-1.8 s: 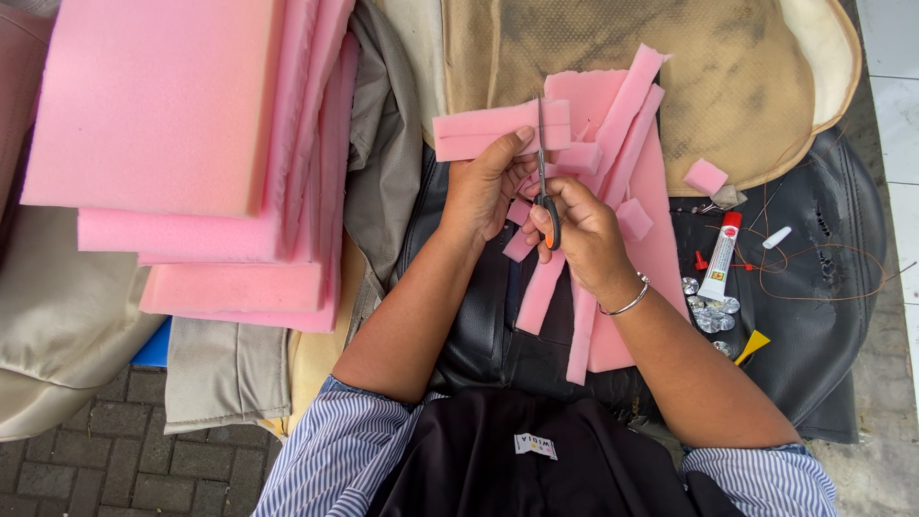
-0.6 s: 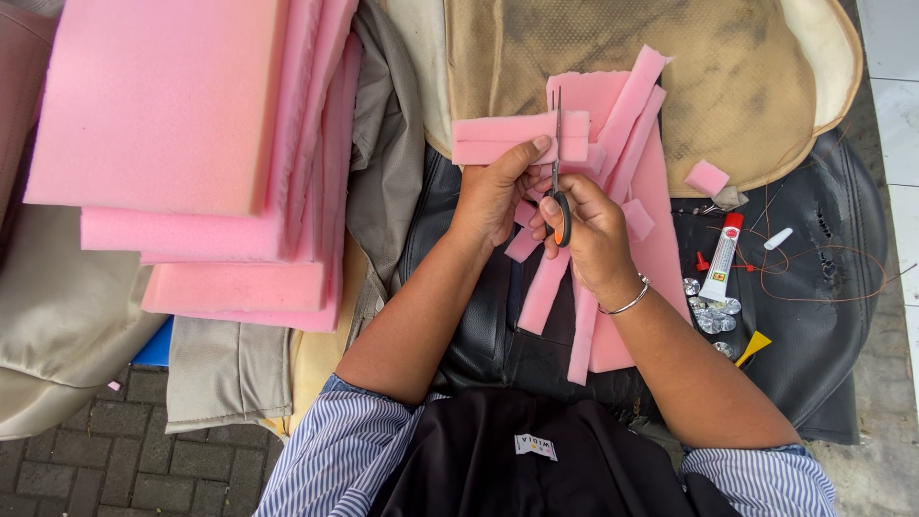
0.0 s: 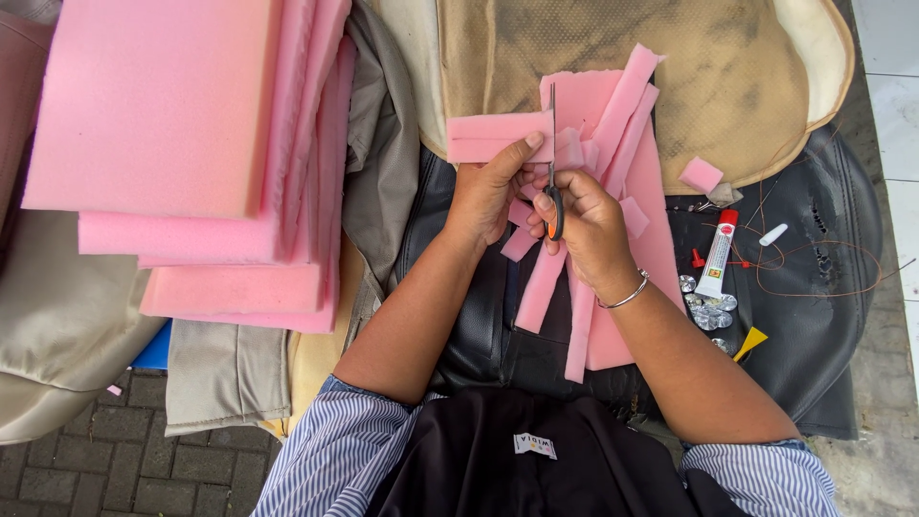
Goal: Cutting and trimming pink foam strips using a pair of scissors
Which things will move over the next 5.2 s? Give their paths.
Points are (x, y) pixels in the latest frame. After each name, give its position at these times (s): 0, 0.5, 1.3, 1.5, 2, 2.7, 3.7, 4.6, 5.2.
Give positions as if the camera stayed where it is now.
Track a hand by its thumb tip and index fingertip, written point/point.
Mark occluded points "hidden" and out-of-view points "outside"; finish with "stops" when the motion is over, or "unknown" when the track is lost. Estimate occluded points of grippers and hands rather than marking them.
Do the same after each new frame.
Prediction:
scissors with black and orange handles: (553, 175) (543, 177) (541, 182) (544, 178) (546, 175) (552, 179) (558, 176) (531, 175) (536, 176)
short doubled pink foam strip: (500, 136) (489, 126) (511, 118) (517, 119) (517, 122) (526, 132) (531, 140) (500, 106) (481, 92)
left hand: (543, 134)/(532, 145) (493, 122)/(498, 121) (518, 125)/(500, 124) (520, 124)/(503, 124) (523, 125)/(505, 126) (540, 139)/(523, 136) (548, 148)/(530, 145) (484, 116)/(484, 104) (467, 107)/(463, 105)
right hand: (537, 195)/(538, 186) (530, 205)/(531, 186) (527, 206)/(525, 193) (531, 202)/(529, 190) (530, 202)/(532, 191) (538, 197)/(536, 190) (546, 191)/(542, 186) (517, 218)/(522, 165) (536, 203)/(538, 178)

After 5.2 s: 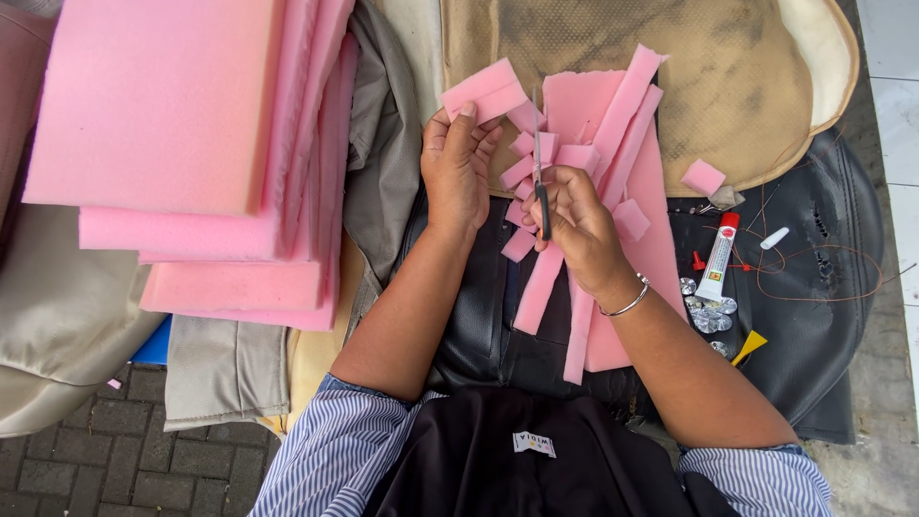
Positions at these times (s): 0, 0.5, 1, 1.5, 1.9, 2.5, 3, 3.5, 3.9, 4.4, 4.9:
scissors with black and orange handles: (538, 178) (534, 177) (534, 176) (541, 176) (591, 142) (672, 111) (608, 130) (631, 122) (628, 121) (647, 119) (611, 130)
short doubled pink foam strip: (484, 93) (521, 115) (515, 114) (512, 128) (505, 137) hidden hidden hidden hidden hidden hidden
long thick pink foam strip: (596, 169) (596, 169) (596, 169) (596, 169) (596, 169) (575, 172) (560, 170) (562, 157) (553, 168) (563, 154) (561, 152)
long thin pink foam strip: (609, 200) (609, 200) (609, 200) (609, 200) (609, 200) (599, 221) (568, 220) (559, 236) (481, 183) (431, 128) (431, 128)
left hand: (470, 108)/(465, 106) (510, 122)/(483, 106) (511, 122)/(486, 109) (522, 131)/(500, 116) (518, 133)/(512, 100) (555, 215)/(567, 167) (571, 190)/(544, 140) (562, 212)/(552, 178) (493, 122)/(494, 120) (583, 228)/(563, 168) (535, 181)/(560, 117)
right hand: (538, 206)/(540, 181) (535, 207)/(534, 186) (536, 205)/(536, 187) (539, 200)/(541, 182) (578, 181)/(590, 160) (664, 143)/(676, 118) (591, 163)/(606, 143) (624, 155)/(628, 130) (616, 147)/(621, 133) (627, 143)/(641, 128) (598, 156)/(606, 136)

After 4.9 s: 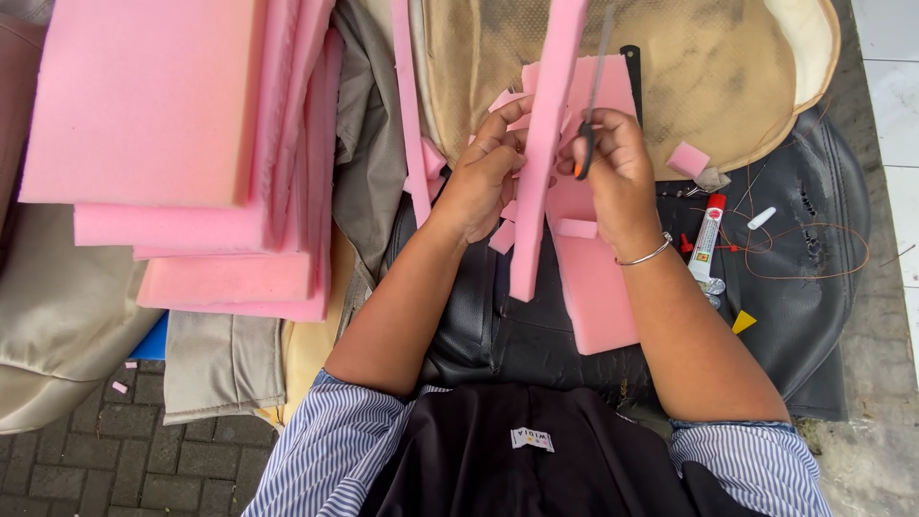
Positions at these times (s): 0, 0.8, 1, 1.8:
scissors with black and orange handles: (590, 112) (547, 137) (563, 128) (579, 114)
long thick pink foam strip: (543, 136) (496, 165) (504, 183) (467, 201)
left hand: (517, 166)/(540, 102) (502, 112)/(519, 113) (521, 133)/(509, 98) (492, 124)/(495, 79)
right hand: (579, 139)/(587, 118) (549, 169)/(552, 143) (566, 160)/(564, 136) (581, 157)/(585, 121)

